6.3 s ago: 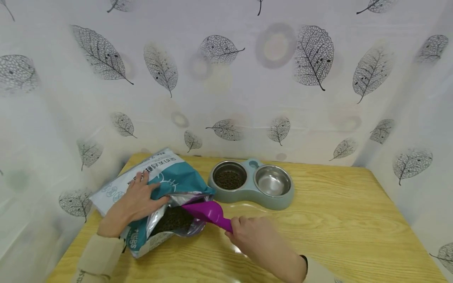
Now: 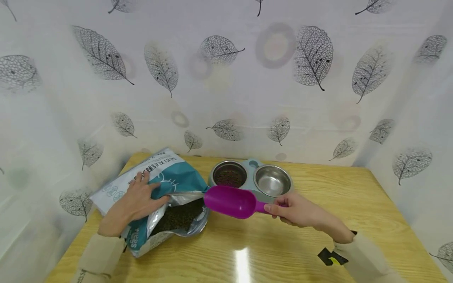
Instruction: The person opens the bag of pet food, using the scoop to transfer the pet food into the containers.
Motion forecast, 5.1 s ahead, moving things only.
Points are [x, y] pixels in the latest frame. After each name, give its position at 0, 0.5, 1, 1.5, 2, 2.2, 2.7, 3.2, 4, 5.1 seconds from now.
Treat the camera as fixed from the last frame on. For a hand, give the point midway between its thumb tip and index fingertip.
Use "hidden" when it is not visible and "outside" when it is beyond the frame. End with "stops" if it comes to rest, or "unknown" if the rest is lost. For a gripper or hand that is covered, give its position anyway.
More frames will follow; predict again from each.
purple plastic scoop: [236, 203] [220, 222] [211, 225] [204, 221] [198, 219] [200, 220] [203, 225] [204, 227] [219, 220] [245, 174]
right hand: [271, 215] [253, 235] [242, 237] [228, 224] [224, 225] [227, 230] [233, 241] [235, 245] [256, 231] [269, 188]

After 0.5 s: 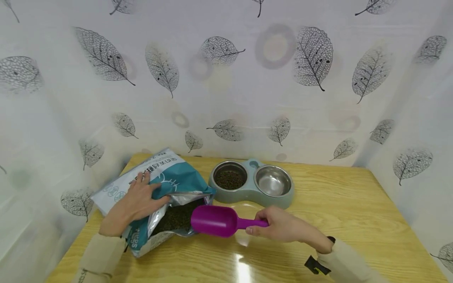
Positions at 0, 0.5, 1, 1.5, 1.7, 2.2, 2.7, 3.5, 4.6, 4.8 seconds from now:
purple plastic scoop: [220, 222] [211, 225] [204, 221] [199, 219] [200, 220] [203, 225] [205, 227] [219, 220] [245, 174] [244, 173]
right hand: [253, 235] [243, 237] [229, 223] [225, 225] [228, 230] [234, 241] [235, 245] [256, 231] [270, 188] [265, 187]

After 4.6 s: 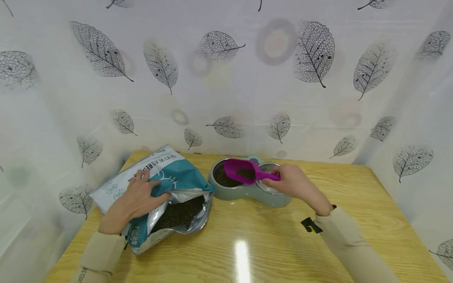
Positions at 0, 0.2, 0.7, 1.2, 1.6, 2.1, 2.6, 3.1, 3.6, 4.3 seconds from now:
purple plastic scoop: [245, 171] [244, 171] [243, 167] [238, 163] [235, 182] [218, 224] [213, 222] [213, 224] [206, 222] [199, 221]
right hand: [270, 186] [265, 185] [260, 182] [257, 181] [269, 204] [249, 235] [242, 237] [235, 236] [226, 227] [224, 231]

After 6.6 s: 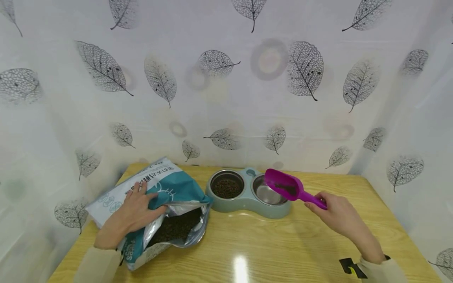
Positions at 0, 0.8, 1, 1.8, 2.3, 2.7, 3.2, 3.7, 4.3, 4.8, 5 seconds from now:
purple plastic scoop: [289, 187] [285, 178] [282, 178] [235, 224] [217, 233] [211, 233] [203, 229] [195, 226] [200, 231] [202, 234] [202, 235]
right hand: [309, 206] [302, 198] [298, 199] [269, 237] [249, 246] [238, 246] [222, 231] [223, 233] [231, 245] [234, 249] [234, 248]

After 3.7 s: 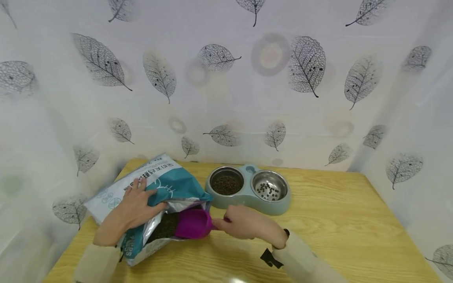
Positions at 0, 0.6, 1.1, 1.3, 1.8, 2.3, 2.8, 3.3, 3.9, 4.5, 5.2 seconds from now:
purple plastic scoop: [195, 223] [200, 228] [202, 231] [202, 231] [210, 216] [246, 190] [285, 185] [289, 181] [285, 177] [245, 203] [211, 225]
right hand: [222, 230] [231, 242] [233, 245] [234, 245] [243, 234] [277, 211] [307, 203] [309, 200] [305, 197] [279, 221] [235, 242]

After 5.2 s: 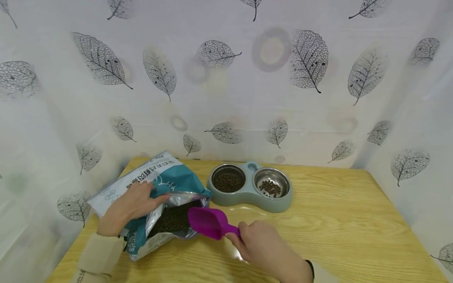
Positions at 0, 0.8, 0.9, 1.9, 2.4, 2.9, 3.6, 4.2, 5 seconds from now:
purple plastic scoop: [212, 223] [197, 220] [197, 220] [202, 225] [204, 220] [208, 211] [244, 184] [281, 180] [289, 182]
left hand: [161, 192] [162, 194] [161, 195] [162, 192] [161, 193] [161, 193] [166, 193] [175, 194] [172, 200]
right hand: [236, 240] [221, 221] [220, 220] [234, 229] [239, 228] [243, 222] [272, 205] [303, 200] [308, 200]

